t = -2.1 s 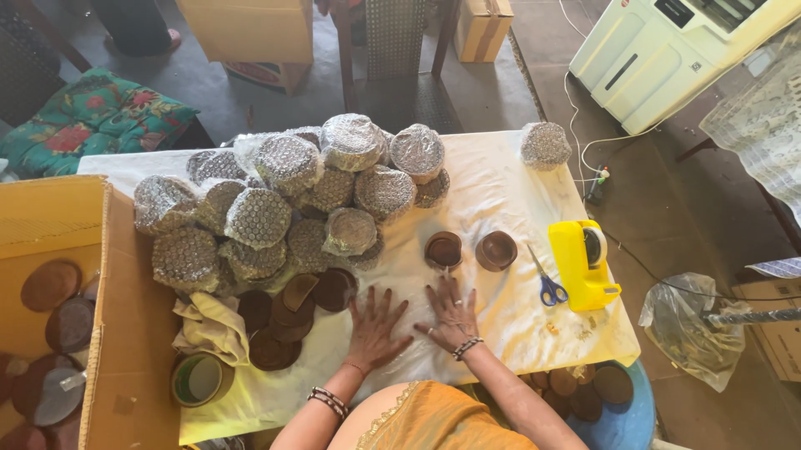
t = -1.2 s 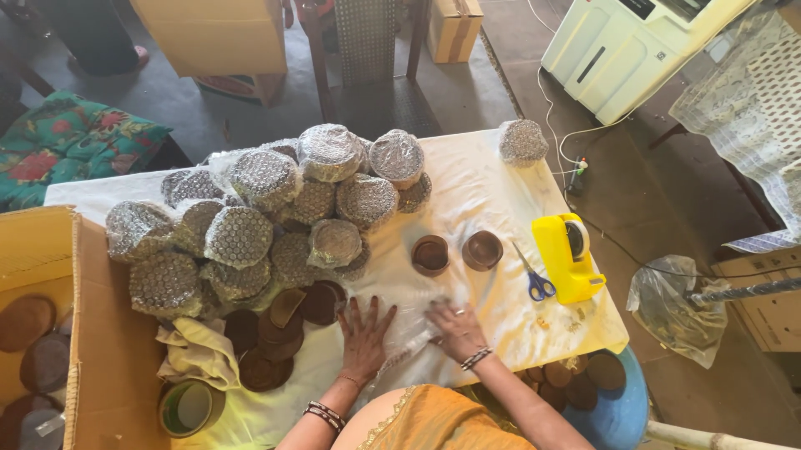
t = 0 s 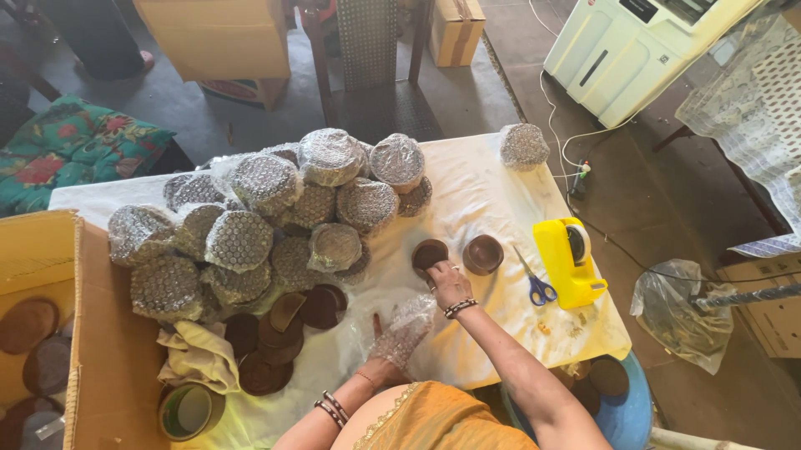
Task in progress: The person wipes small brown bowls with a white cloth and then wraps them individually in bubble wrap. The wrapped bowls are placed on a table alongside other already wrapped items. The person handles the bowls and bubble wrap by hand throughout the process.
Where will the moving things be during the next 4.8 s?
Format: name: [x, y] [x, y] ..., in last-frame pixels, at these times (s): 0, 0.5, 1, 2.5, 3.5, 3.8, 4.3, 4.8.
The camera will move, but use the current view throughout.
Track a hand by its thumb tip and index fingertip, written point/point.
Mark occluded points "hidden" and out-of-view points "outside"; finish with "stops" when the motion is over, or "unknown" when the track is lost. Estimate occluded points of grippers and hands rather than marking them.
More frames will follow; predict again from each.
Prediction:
clear bubble wrap sheet: [394, 328] [396, 330] [411, 334] [392, 333] [409, 330] [390, 331] [394, 333] [399, 331]
round brown lid: [280, 336] [280, 336] [280, 336] [280, 336] [280, 336] [280, 336] [274, 345] [267, 354]
left hand: [422, 386]/[427, 324] [420, 382]/[424, 333] [416, 385]/[420, 324] [419, 374]/[421, 323] [420, 384]/[429, 323] [420, 360]/[419, 317] [319, 323]/[313, 311] [298, 333]/[255, 320]
right hand: [430, 283]/[427, 271] [385, 353]/[382, 331] [463, 339]/[455, 338] [396, 349]/[408, 339] [452, 324]/[454, 315] [403, 349]/[398, 322] [410, 358]/[404, 323] [409, 357]/[404, 321]

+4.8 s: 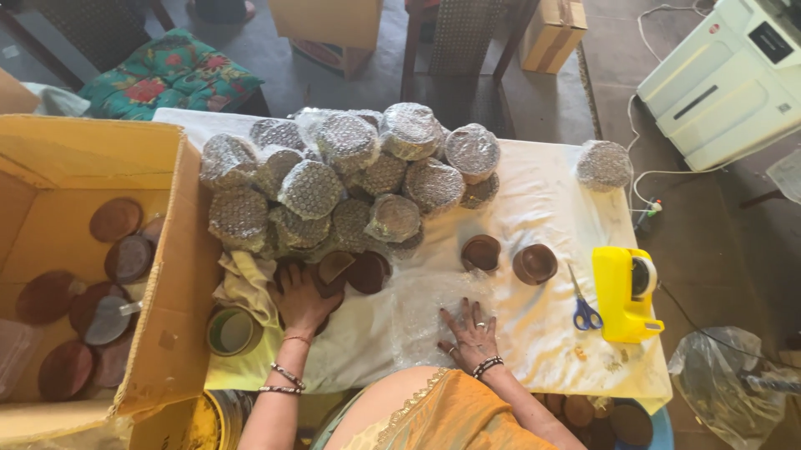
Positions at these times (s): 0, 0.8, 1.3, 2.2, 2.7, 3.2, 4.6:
clear bubble wrap sheet: [436, 318] [451, 319] [448, 318] [428, 309] [422, 307] [419, 318] [402, 301]
small brown bowl: [481, 254] [481, 254] [481, 254] [475, 252] [460, 244] [423, 300] [435, 303]
round brown lid: [313, 304] [492, 244] [492, 251] [479, 249] [459, 239] [424, 298] [438, 305]
left hand: [342, 293]/[307, 270] [496, 267]/[477, 222] [494, 280]/[480, 224] [449, 353]/[441, 319] [447, 353]/[457, 310] [446, 346]/[447, 321] [424, 302]/[425, 298]
right hand: [440, 345]/[443, 310] [443, 344]/[447, 310] [441, 343]/[445, 309] [461, 264]/[474, 229] [445, 263]/[461, 222] [414, 321]/[424, 278] [441, 303]/[451, 289]

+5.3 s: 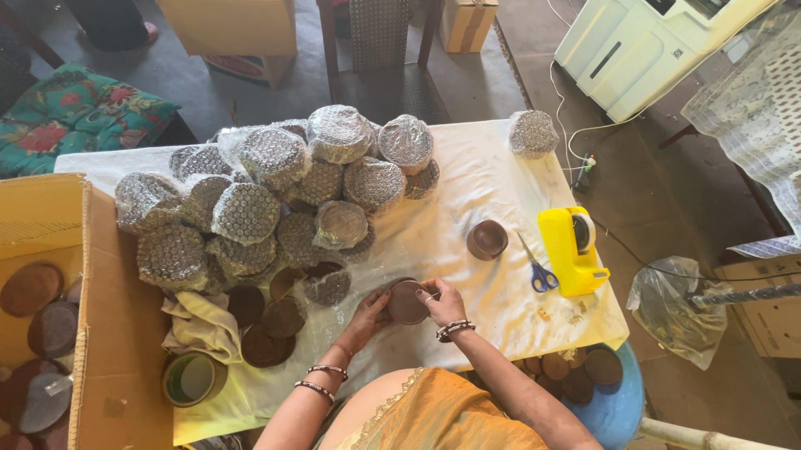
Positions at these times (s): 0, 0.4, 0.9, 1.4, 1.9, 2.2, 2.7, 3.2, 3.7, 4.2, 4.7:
clear bubble wrap sheet: [365, 304] [363, 302] [360, 303] [354, 303] [354, 303] [354, 303] [345, 311] [355, 315] [369, 309] stops
small brown bowl: [407, 304] [404, 303] [399, 300] [396, 283] [395, 296] [397, 297] [423, 270] [396, 290] [412, 290] [421, 286] [419, 286]
round brown lid: [407, 301] [404, 299] [399, 298] [379, 285] [377, 298] [375, 298] [377, 293] [424, 349] [375, 322] [280, 316] [272, 308]
left hand: [386, 292]/[393, 292] [391, 297]/[393, 294] [391, 298]/[389, 288] [376, 288]/[378, 285] [385, 305]/[378, 285] [379, 306]/[376, 288] [378, 303]/[380, 306] [415, 353]/[413, 343] [375, 331]/[367, 330] [286, 304]/[272, 306] [291, 314]/[238, 289]
right hand: [418, 291]/[421, 288] [416, 289]/[422, 284] [413, 286]/[417, 284] [395, 315]/[395, 296] [411, 299]/[417, 285] [407, 293]/[408, 274] [441, 263]/[440, 253] [410, 280]/[410, 269] [424, 287]/[425, 270] [430, 283]/[434, 268] [428, 283]/[433, 267]

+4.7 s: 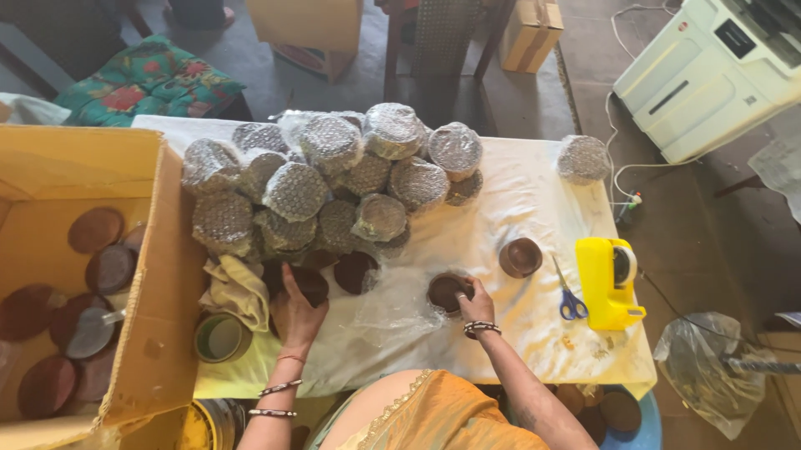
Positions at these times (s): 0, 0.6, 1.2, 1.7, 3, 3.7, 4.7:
clear bubble wrap sheet: [398, 304] [398, 304] [398, 304] [398, 304] [398, 304] [415, 309] [417, 307]
round brown lid: hidden hidden hidden [318, 267] [448, 290] [448, 288] [443, 297]
left hand: [324, 296]/[281, 263] [337, 263]/[332, 253] [306, 290]/[302, 258] [343, 304]/[339, 291] [441, 325]/[451, 313] [433, 318]/[425, 282] [440, 312]/[433, 280]

